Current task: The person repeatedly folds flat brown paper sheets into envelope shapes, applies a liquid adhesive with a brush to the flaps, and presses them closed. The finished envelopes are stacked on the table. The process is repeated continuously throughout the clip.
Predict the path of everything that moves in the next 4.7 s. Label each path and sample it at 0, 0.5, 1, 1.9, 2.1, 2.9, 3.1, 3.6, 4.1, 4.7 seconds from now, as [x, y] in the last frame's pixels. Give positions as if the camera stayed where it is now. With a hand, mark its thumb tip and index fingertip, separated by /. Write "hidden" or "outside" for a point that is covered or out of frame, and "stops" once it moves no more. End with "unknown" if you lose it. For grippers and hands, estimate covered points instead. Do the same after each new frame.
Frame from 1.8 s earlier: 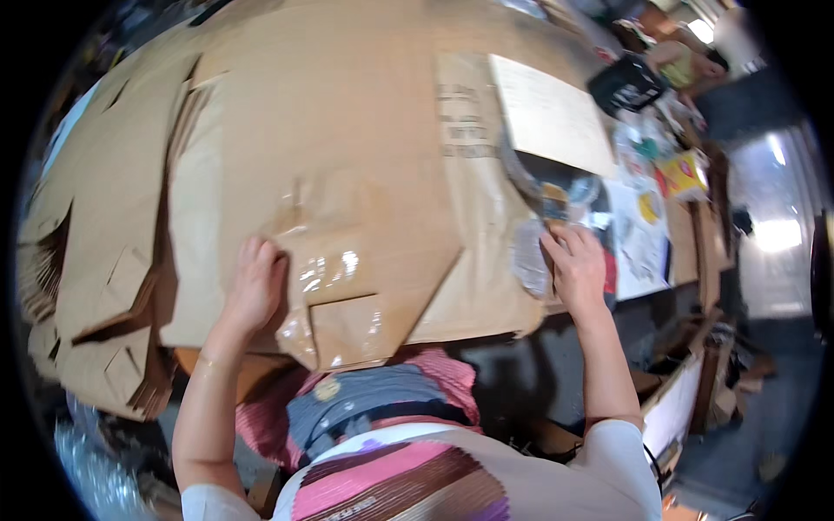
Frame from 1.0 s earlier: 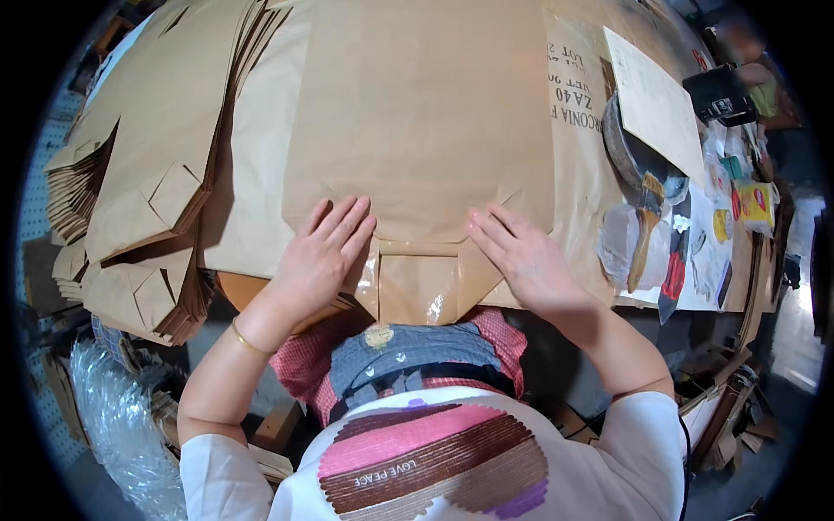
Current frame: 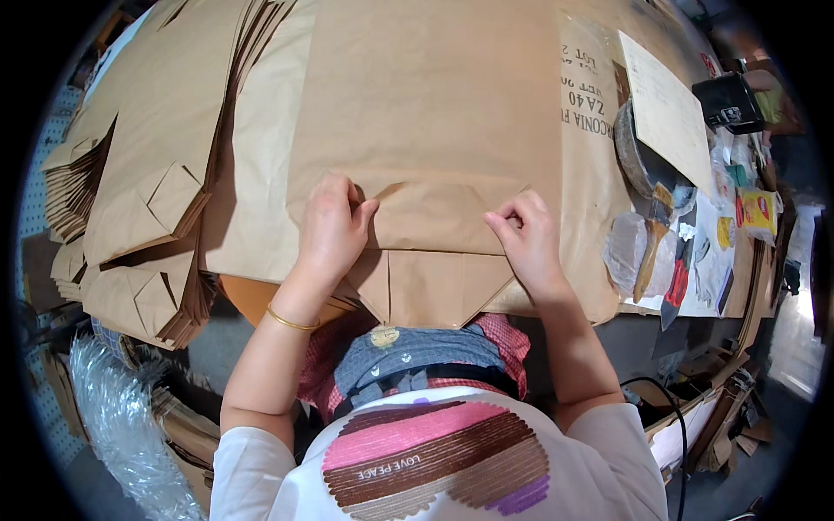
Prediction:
brown paper bag: [427, 111] [430, 102] [426, 46] [173, 102] stops
brown paper bag: [427, 289] [427, 289] [427, 289] [427, 289] [424, 79] [439, 103] [429, 100] [448, 98] [435, 103] [428, 114]
left hand: [372, 197]/[351, 204] [412, 241]/[418, 186] [437, 195]/[430, 177] [240, 239]/[246, 186] [369, 171]/[360, 136] [416, 243]/[421, 179] [369, 241]/[337, 165] [393, 150]/[370, 124] [371, 135]/[381, 131] [407, 121]/[401, 113]
right hand: [487, 213]/[506, 219] [418, 250]/[427, 192] [489, 211]/[505, 161] [508, 212]/[512, 189] [491, 185]/[508, 156] [423, 246]/[436, 176] [467, 234]/[495, 173] [503, 169]/[499, 157] [365, 198]/[382, 207] [444, 266]/[447, 252]

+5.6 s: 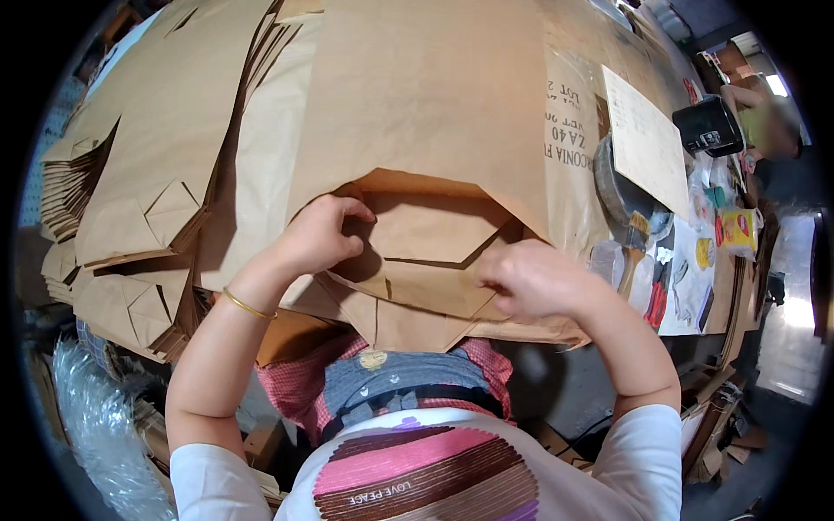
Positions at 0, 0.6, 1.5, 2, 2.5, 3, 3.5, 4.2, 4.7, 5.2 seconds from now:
brown paper bag: [424, 130] [435, 128] [444, 113] [434, 134] [420, 138] [418, 143] [415, 143] [416, 146] [423, 148] [419, 163]
wooden-handled glue brush: [632, 258] [632, 258] [664, 234] [627, 233] [466, 237] [516, 257] [539, 223] [520, 254] [478, 164] [469, 179]
left hand: [355, 244]/[369, 214] [366, 232]/[357, 225] [359, 301]/[357, 204] [374, 282]/[377, 168] [380, 288]/[383, 180] [364, 286]/[351, 241] [363, 234]/[359, 230] [367, 211]/[359, 204] [428, 251]/[437, 237] [377, 256]/[354, 211]
right hand: [501, 298]/[494, 285] [556, 260]/[563, 261] [659, 232]/[660, 224] [659, 234]/[644, 232] [445, 225]/[441, 236] [509, 264]/[504, 248] [522, 222]/[516, 214] [510, 244]/[514, 248] [516, 181]/[493, 159] [504, 179]/[478, 166]

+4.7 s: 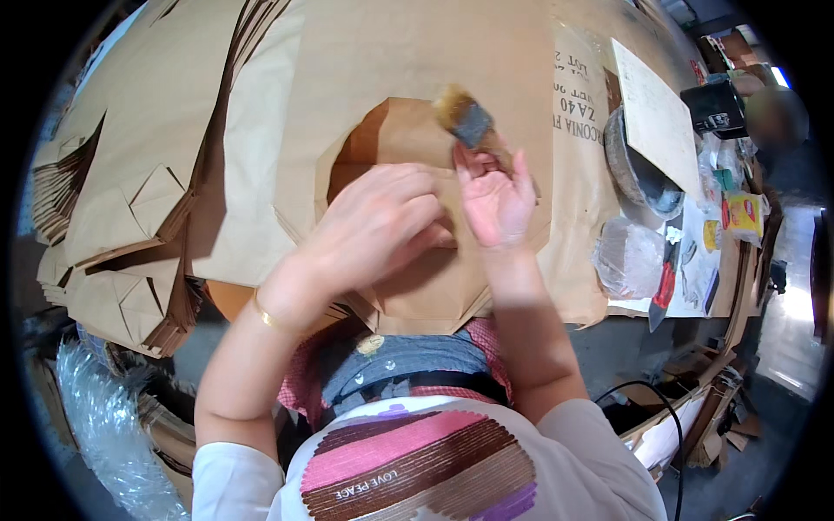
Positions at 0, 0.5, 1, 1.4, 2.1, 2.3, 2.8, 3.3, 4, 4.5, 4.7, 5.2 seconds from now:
brown paper bag: [420, 117] [416, 133] [419, 120] [419, 125] [422, 135] [415, 133] [414, 106] [424, 95] [418, 101] [421, 123] [423, 125] [417, 114]
wooden-handled glue brush: [480, 134] [471, 150] [512, 287] [447, 342] [442, 349] [530, 272] [485, 110] [551, 184] [641, 237] stops
left hand: [429, 228]/[438, 213] [373, 235]/[348, 188] [367, 214]/[361, 162] [370, 208]/[365, 162] [364, 186]/[370, 162] [360, 189]/[371, 166] [357, 200]/[359, 175] [355, 199]/[353, 182] [323, 172]/[331, 153] [331, 256]/[362, 223] [332, 258]/[365, 238] [342, 241]/[336, 235]
right hand: [522, 151]/[497, 129] [509, 150]/[480, 136] [503, 297]/[503, 277] [447, 364]/[440, 350] [449, 368]/[432, 356] [517, 280]/[511, 253] [466, 103]/[466, 100] [537, 188]/[540, 159] [496, 178]/[495, 170] [506, 261]/[476, 229] [517, 272]/[500, 239] [486, 247]/[493, 244]

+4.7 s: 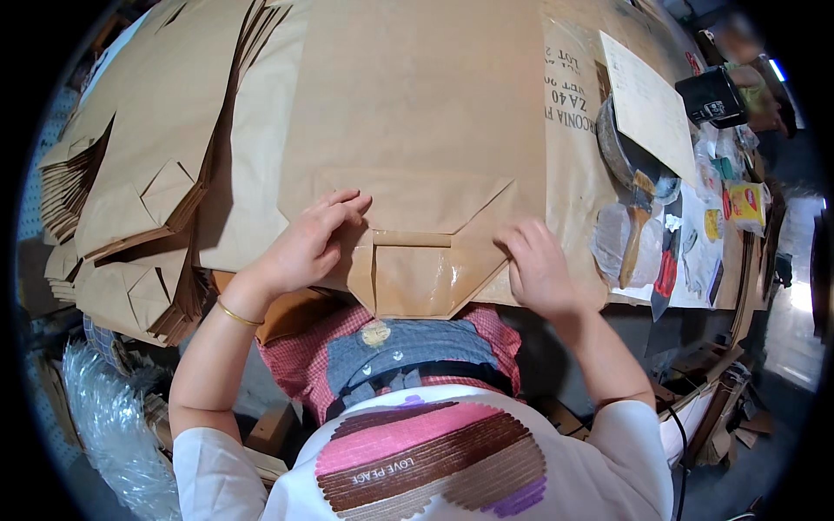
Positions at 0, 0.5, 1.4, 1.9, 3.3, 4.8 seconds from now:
brown paper bag: [417, 120] [411, 111] [415, 111] [416, 53] [171, 101] [171, 101]
brown paper bag: hidden [411, 288] [411, 288] [411, 288] [416, 101] [433, 111]
left hand: [334, 247]/[365, 228] [343, 232]/[337, 226] [393, 240]/[380, 173] [408, 194]/[393, 191] [321, 175]/[319, 163] [354, 169]/[362, 150]
right hand: [514, 259]/[495, 227] [482, 235]/[489, 232] [412, 245]/[431, 185] [467, 209]/[465, 180] [498, 182]/[500, 172] [406, 197]/[408, 174]

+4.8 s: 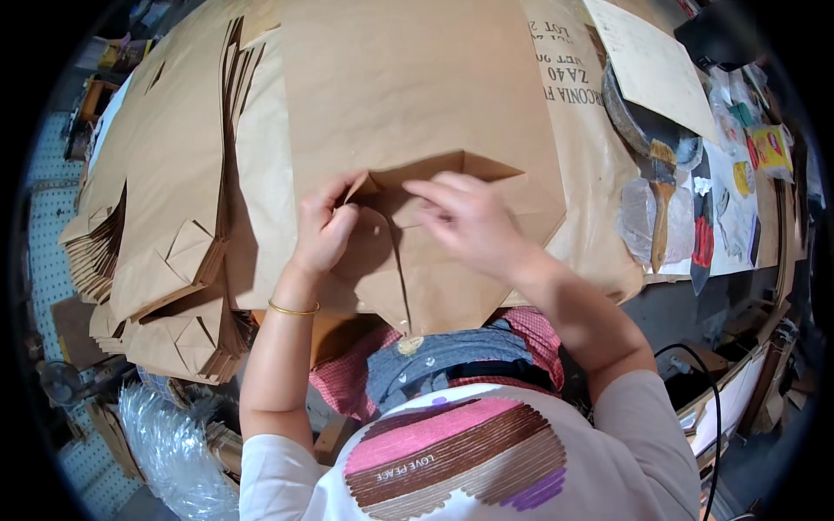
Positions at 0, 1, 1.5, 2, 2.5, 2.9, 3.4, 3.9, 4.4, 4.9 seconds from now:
brown paper bag: [417, 130] [395, 143] [405, 127] [388, 110] [413, 85] [426, 60] [430, 59] [416, 68] [382, 118] [387, 125]
wooden-handled glue brush: [662, 198] [662, 198] [662, 198] [662, 198] [662, 198] [664, 202] [695, 144] [712, 145] [422, 195] [551, 211]
left hand: [362, 196]/[367, 175] [413, 176]/[407, 172] [351, 259]/[352, 222] [366, 247]/[380, 216] [376, 242]/[365, 229] [376, 269]/[364, 243] [372, 296]/[347, 212] [392, 281]/[365, 184] [395, 274]/[367, 169] [388, 270]/[371, 205]
right hand: [416, 216]/[414, 193] [487, 254]/[490, 232] [530, 210]/[506, 173] [515, 249]/[515, 238] [511, 220]/[518, 208] [665, 240]/[660, 217] [688, 133]/[690, 137] [728, 136]/[719, 136] [396, 198]/[398, 207] [534, 212]/[529, 210]

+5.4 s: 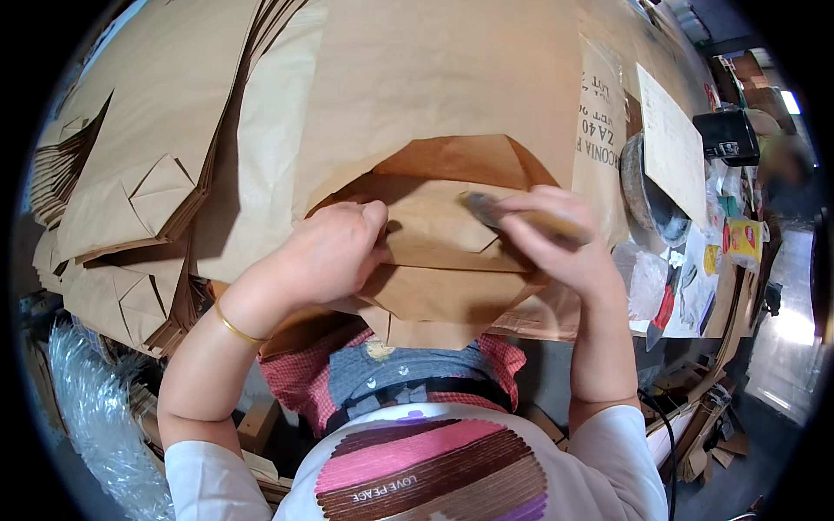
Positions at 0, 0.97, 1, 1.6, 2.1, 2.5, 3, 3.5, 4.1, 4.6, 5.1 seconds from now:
brown paper bag: [440, 128] [445, 120] [447, 119] [450, 121] [451, 111] [451, 116] [452, 118] [447, 137] [447, 137] [450, 136] [438, 130]
wooden-handled glue brush: [521, 218] [559, 214] [574, 187] [567, 155] [535, 149] [523, 124] [582, 150] [494, 145] [476, 180] [495, 338] [398, 307]
left hand: [372, 249]/[367, 230] [377, 191]/[380, 192] [378, 191]/[382, 193] [391, 198]/[396, 199] [395, 192]/[398, 195] [393, 192]/[396, 195] [391, 192]/[396, 196] [336, 178]/[326, 145] [387, 237]/[387, 181] [387, 214]/[388, 165] [376, 189]/[388, 166]
right hand: [511, 220]/[506, 208] [579, 213]/[566, 196] [599, 203]/[585, 178] [599, 186]/[581, 158] [522, 170]/[530, 148] [527, 167]/[518, 156] [612, 186]/[578, 152] [548, 160]/[505, 136] [504, 185]/[479, 173] [491, 348]/[488, 335] [412, 321]/[394, 305]

